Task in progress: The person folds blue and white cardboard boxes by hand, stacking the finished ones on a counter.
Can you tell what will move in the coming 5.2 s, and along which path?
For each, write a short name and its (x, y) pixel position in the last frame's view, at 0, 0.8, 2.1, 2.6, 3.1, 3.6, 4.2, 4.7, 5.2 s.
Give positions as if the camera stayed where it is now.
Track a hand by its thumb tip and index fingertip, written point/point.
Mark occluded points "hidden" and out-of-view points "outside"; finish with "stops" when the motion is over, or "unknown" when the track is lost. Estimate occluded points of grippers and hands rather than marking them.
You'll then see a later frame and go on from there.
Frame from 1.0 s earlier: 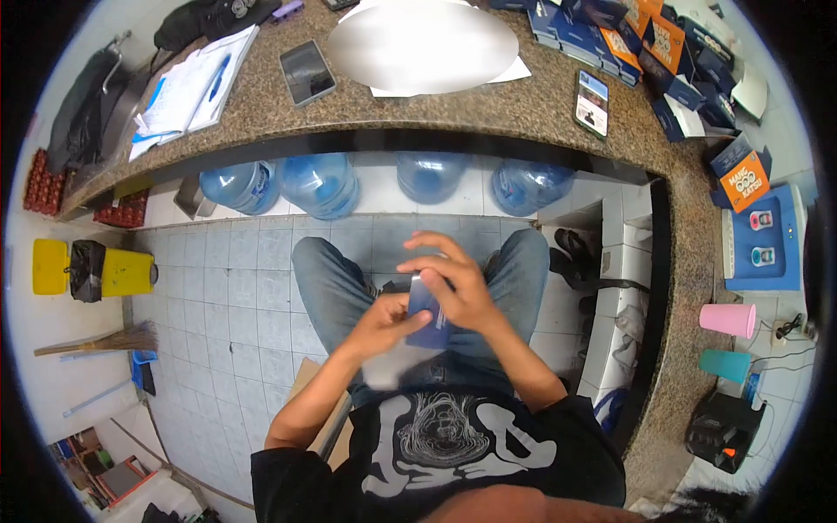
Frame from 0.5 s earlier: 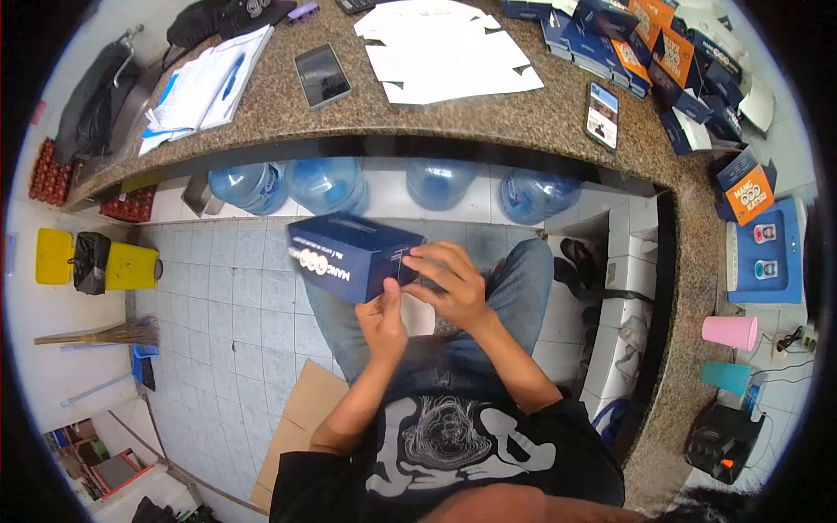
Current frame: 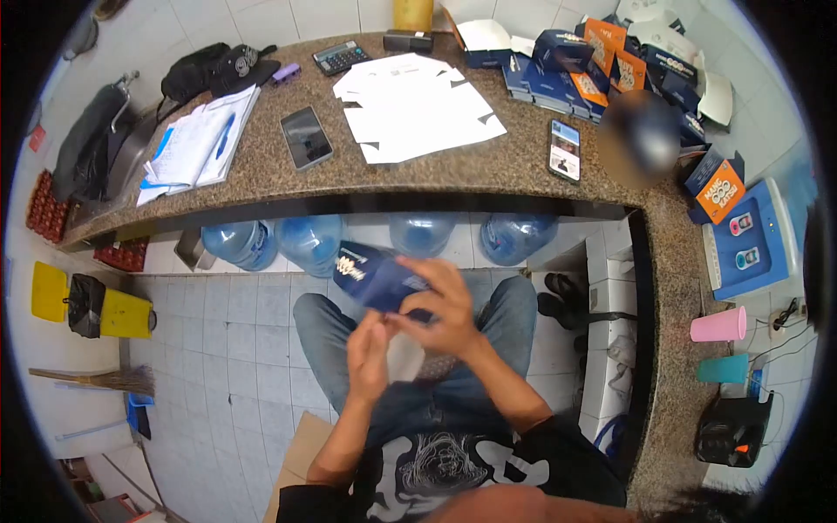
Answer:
blue cardboard box with orange flap: (382, 281) (493, 34) stops
blue and white cardboard box: (417, 110) (426, 159) (338, 325) (294, 320) (385, 340) (388, 366) (378, 366) (371, 307) (335, 203)
left hand: (374, 327)/(379, 303) (372, 324)/(373, 299) (338, 311)/(346, 308) (343, 317)/(356, 306) (376, 334)/(376, 318) (378, 330)/(365, 306) (381, 336)/(373, 310) (362, 292)/(356, 269) (261, 241)/(309, 234)
right hand: (404, 307)/(417, 302) (451, 226)/(438, 212) (390, 346)/(377, 326) (364, 331)/(359, 316) (402, 293)/(394, 280) (402, 322)/(401, 308) (393, 346)/(389, 326) (383, 310)/(376, 284) (413, 220)/(415, 204)

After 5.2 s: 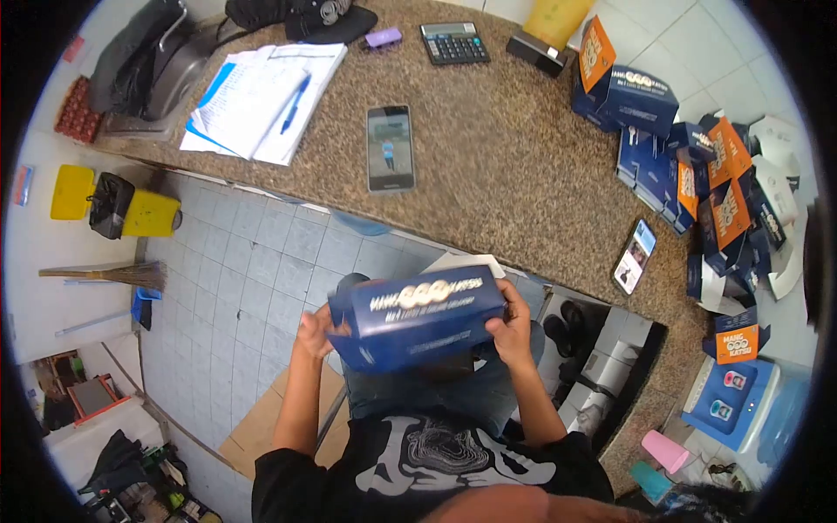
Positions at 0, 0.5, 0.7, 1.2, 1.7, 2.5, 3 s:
blue and white cardboard box: (418, 314) (310, 355) (228, 340) (209, 334) (149, 250) outside outside
left hand: (335, 316)/(378, 291) (294, 391)/(297, 373) (221, 366)/(225, 346) (210, 315)/(227, 324) (132, 239)/(149, 266) (190, 7)/(224, 18) outside
right hand: (478, 320)/(484, 286) (300, 324)/(291, 294) (232, 291)/(238, 275) (149, 291)/(151, 258) (128, 212)/(133, 210) (235, 8)/outside outside

